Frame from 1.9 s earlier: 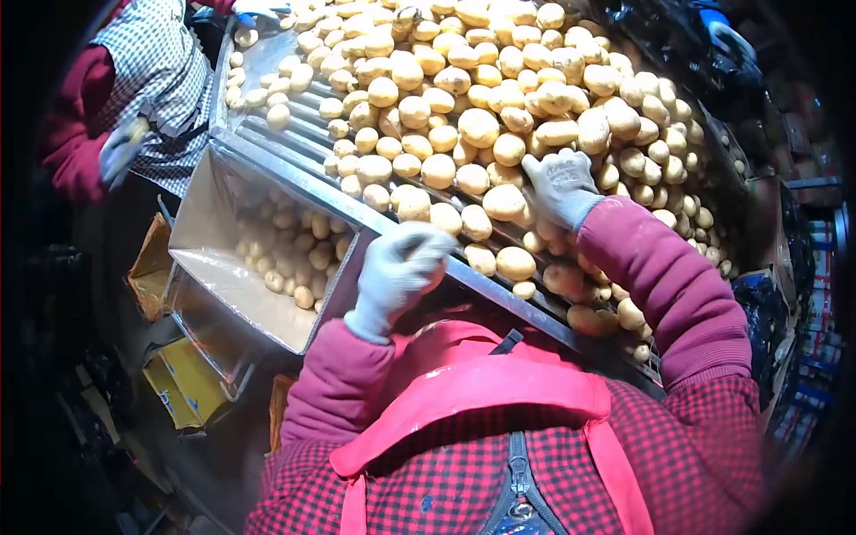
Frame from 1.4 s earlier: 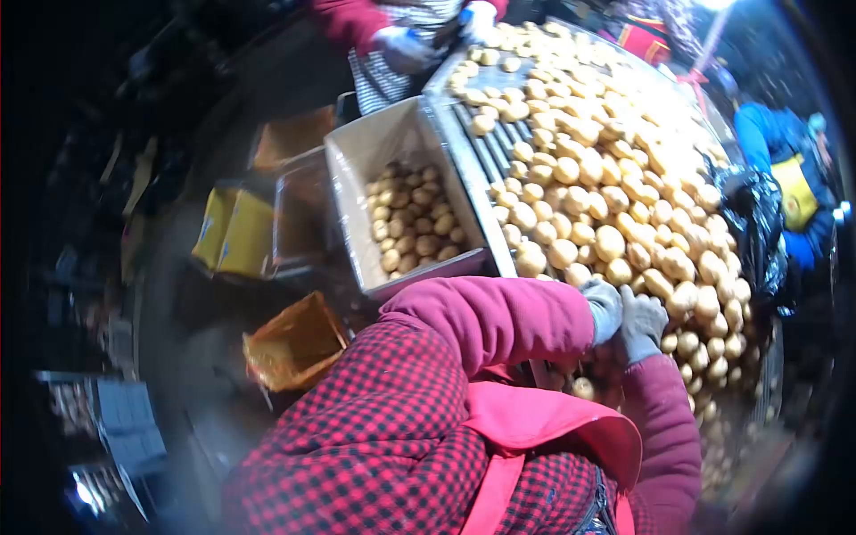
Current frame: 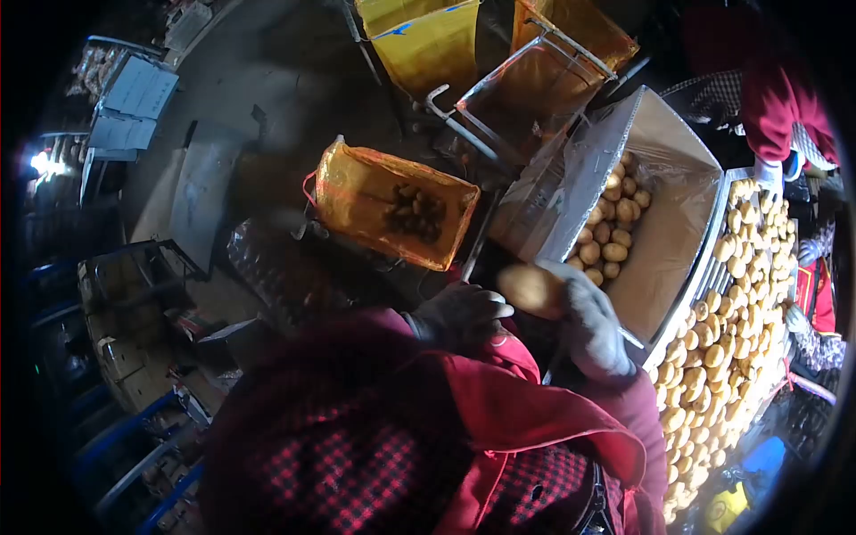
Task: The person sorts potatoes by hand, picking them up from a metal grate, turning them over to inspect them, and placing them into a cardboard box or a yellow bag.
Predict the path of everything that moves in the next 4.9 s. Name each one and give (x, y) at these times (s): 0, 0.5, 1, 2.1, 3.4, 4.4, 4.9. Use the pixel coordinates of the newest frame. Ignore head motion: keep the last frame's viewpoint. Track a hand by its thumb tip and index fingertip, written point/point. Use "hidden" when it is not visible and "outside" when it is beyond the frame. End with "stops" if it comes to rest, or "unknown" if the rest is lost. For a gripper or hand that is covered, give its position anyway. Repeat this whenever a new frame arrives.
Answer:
large golden potato: hidden hidden hidden hidden (746, 399) (709, 400) (708, 406)
left hand: (493, 339)/(499, 326) (494, 289)/(507, 272) (585, 290)/(597, 282) (701, 378)/(724, 367) (735, 399)/(733, 393) (740, 404)/(736, 394) (742, 403)/(736, 395)
right hand: (573, 282)/(542, 264) (587, 326)/(575, 311) (665, 412)/(669, 395) (698, 398)/(719, 401) (738, 406)/(749, 406) (790, 348)/(794, 351) (769, 321)/(773, 324)

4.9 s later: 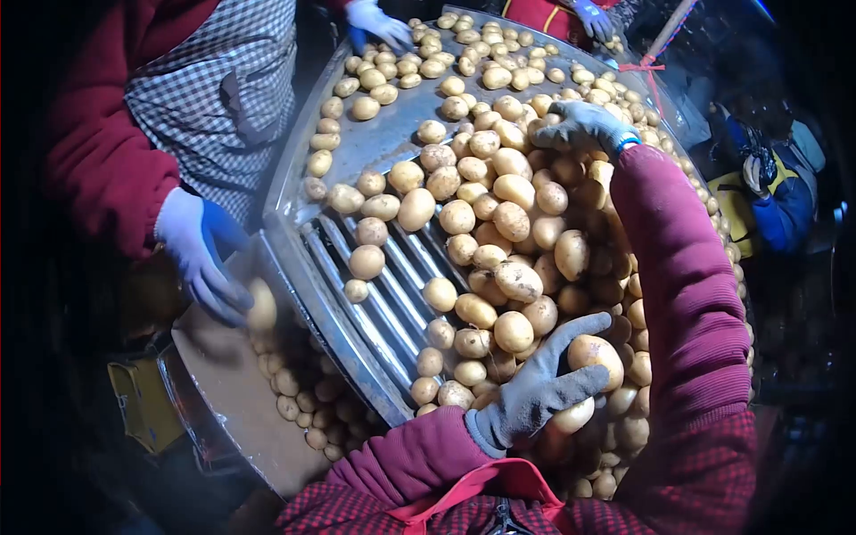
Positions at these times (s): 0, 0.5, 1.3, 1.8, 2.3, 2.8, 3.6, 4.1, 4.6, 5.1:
smooth yellow potato: (572, 412) (568, 384) hidden hidden hidden hidden hidden hidden hidden hidden
large golden potato: (595, 361) (597, 307) (176, 438) hidden hidden hidden hidden hidden hidden hidden
pale blemished potato: hidden hidden hidden hidden hidden hidden (432, 385) (420, 394) (588, 419) (624, 416)
left hand: (610, 373)/(606, 322) (585, 337)/(585, 298) (161, 466)/(159, 447) (236, 456)/(214, 432) (534, 423)/(545, 373) (533, 282)/(539, 250) (451, 386)/(432, 343) (445, 391)/(416, 349) (595, 434)/(596, 374) (565, 194)/(557, 156)
right hand: (537, 138)/(552, 117) (673, 201)/(658, 174) (177, 472)/(182, 440) (395, 506)/(387, 475) (553, 497)/(554, 471) (585, 385)/(613, 330) (545, 195)/(565, 156) (497, 296)/(508, 247) (630, 409)/(614, 365) (647, 380)/(631, 394)

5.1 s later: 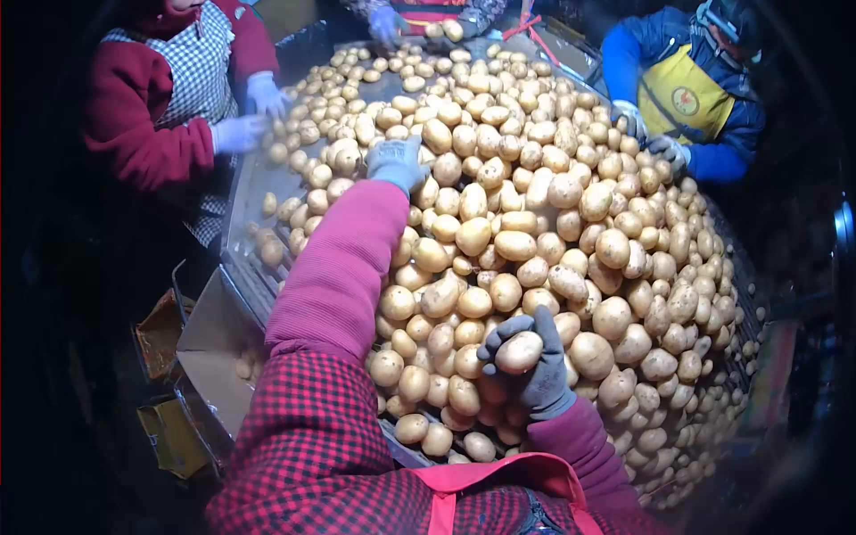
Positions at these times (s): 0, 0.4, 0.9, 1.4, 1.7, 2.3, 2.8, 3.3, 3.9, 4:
pale blemished potato: (519, 352) (521, 361) (519, 363) (540, 364) (542, 369) (539, 366) (548, 365) (538, 369) stops
oblong yellow potato: hidden (505, 321) (503, 323) (485, 308) (494, 329) (490, 326) (501, 325) (489, 328) stops
left hand: (428, 169)/(416, 141) (485, 212)/(496, 167) (441, 153)/(438, 124) (481, 324)/(493, 281) (455, 182)/(445, 157) (458, 184)/(448, 161) (427, 116)/(412, 95) (435, 189)/(434, 182) (426, 192)/(431, 187) (430, 187)/(438, 179)
right hand: (543, 311)/(513, 326) (510, 327)/(506, 289) (535, 313)/(497, 295) (541, 318)/(506, 302) (537, 324)/(495, 313) (535, 318)/(488, 313) (543, 322)/(502, 307) (556, 316)/(495, 316) (561, 313)/(501, 310) (553, 316)/(494, 317)

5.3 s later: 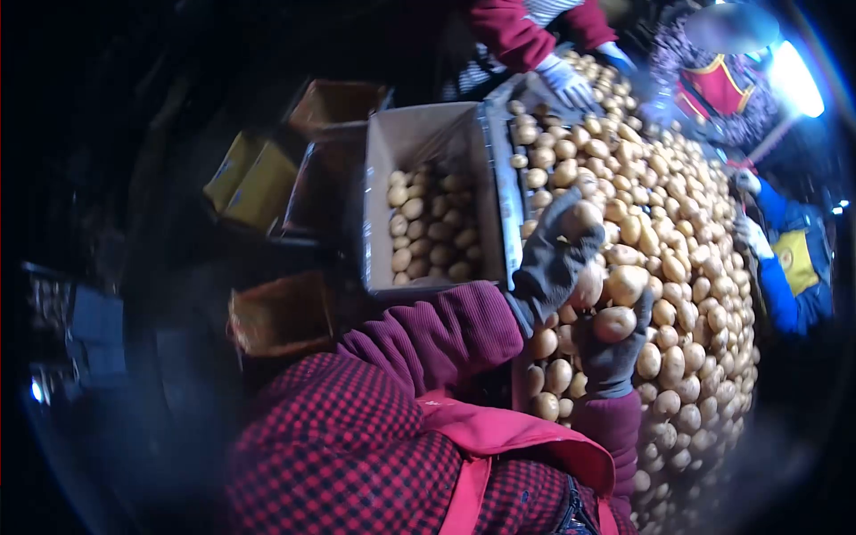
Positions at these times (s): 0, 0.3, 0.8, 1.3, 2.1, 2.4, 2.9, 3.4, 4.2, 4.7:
pale blemished potato: (614, 324) (455, 307) hidden hidden hidden hidden hidden hidden hidden hidden
oblong yellow potato: (586, 284) (422, 292) hidden hidden hidden hidden hidden hidden hidden hidden
smooth oval potato: (626, 284) (449, 266) hidden hidden hidden hidden hidden hidden hidden hidden
round tan potato: (582, 221) (411, 240) hidden hidden hidden hidden hidden hidden hidden hidden
round golden potato: hidden hidden hidden hidden hidden hidden (564, 130) (613, 188) (663, 309) (655, 311)
left hand: (600, 230)/(577, 189) (432, 252)/(407, 212) (314, 169)/(309, 162) (578, 321)/(604, 282) (628, 217)/(639, 185) (599, 247)/(615, 228) (563, 165)/(559, 151) (621, 195)/(619, 190) (659, 204)/(666, 191) (688, 216)/(700, 208)
right hand: (578, 322)/(642, 285) (453, 283)/(444, 258) (367, 202)/(359, 207) (606, 338)/(605, 318) (611, 350)/(601, 337) (611, 347)/(600, 334) (632, 287)/(622, 272) (664, 255)/(639, 242) (663, 297)/(661, 287) (676, 304)/(665, 280)

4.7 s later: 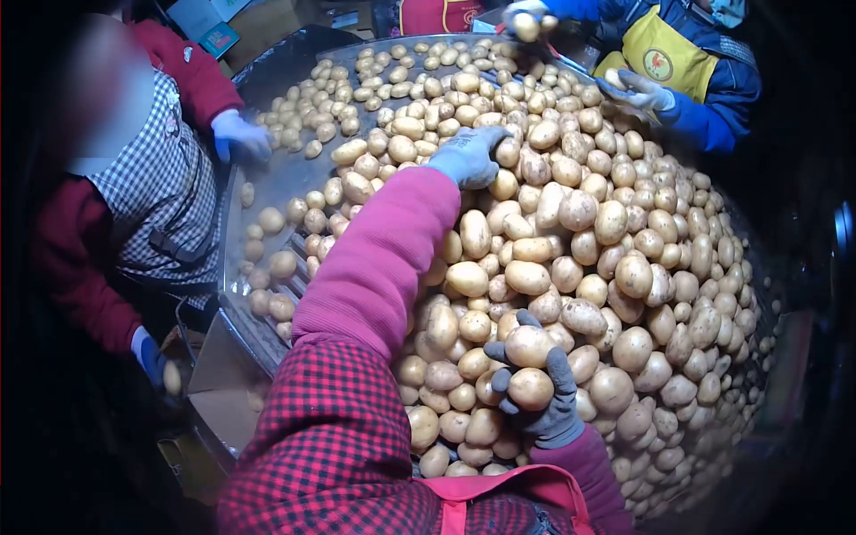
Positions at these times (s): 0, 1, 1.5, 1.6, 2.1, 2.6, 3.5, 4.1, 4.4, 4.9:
plump yellow potato: (528, 346) (549, 357) (548, 348) (547, 347) (544, 345) (543, 347) (552, 352) (548, 354) (547, 354) (546, 348)
left hand: (495, 169)/(502, 138) (471, 172)/(485, 140) (503, 154)/(483, 142) (499, 159)/(482, 144) (499, 165)/(484, 141) (503, 195)/(481, 167) (447, 377)/(468, 347) (431, 214)/(419, 207) (488, 245)/(447, 223) (478, 260)/(463, 221)
right hand: (554, 353)/(521, 319) (570, 350)/(526, 327) (571, 345)/(525, 320) (572, 346)/(525, 321) (570, 350)/(522, 324) (566, 357)/(511, 333) (580, 356)/(520, 335) (558, 372)/(508, 340) (564, 352)/(517, 336) (575, 348)/(515, 329)

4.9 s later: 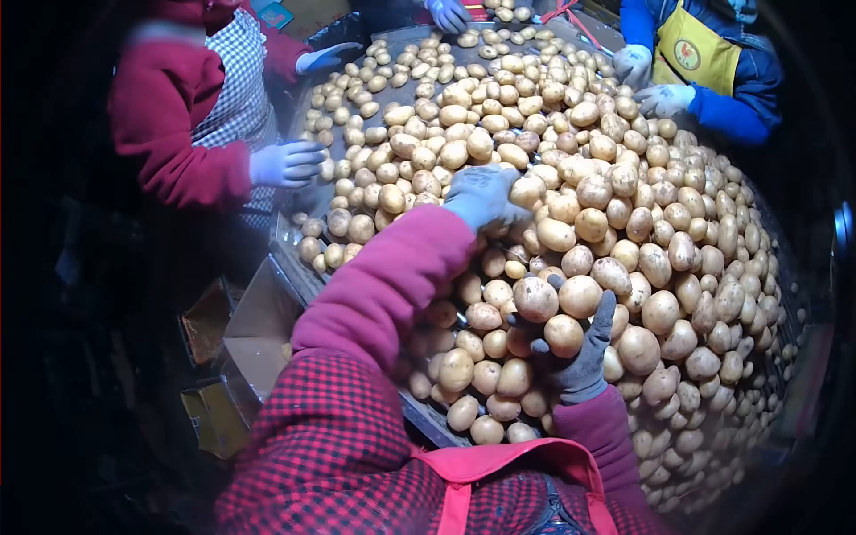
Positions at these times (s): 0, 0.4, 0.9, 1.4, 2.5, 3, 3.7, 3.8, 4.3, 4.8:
round golden potato: (563, 334) (563, 336) (563, 332) (435, 441) hidden hidden hidden hidden hidden hidden
plump yellow potato: (579, 296) (579, 296) (579, 294) (421, 410) hidden hidden hidden hidden hidden hidden
large tan potato: hidden hidden (481, 170) (364, 418) hidden hidden hidden hidden hidden hidden
pale oval potato: hidden hidden hidden hidden hidden hidden hidden hidden (425, 251) (427, 287)
large pale potato: hidden hidden hidden hidden hidden hidden hidden hidden (488, 203) (450, 230)
left hand: (521, 216)/(509, 181) (483, 184)/(472, 161) (498, 190)/(495, 171) (393, 435)/(353, 402) (464, 437)/(462, 408) (546, 350)/(560, 306) (529, 271)/(526, 232) (508, 280)/(508, 242) (443, 250)/(425, 221) (438, 270)/(427, 215)
right hand: (606, 298)/(551, 275) (613, 294)/(544, 275) (593, 304)/(549, 277) (429, 439)/(421, 393) (484, 454)/(499, 417) (625, 362)/(661, 319) (580, 269)/(613, 212) (568, 232)/(602, 180) (505, 223)/(498, 185) (454, 264)/(460, 208)

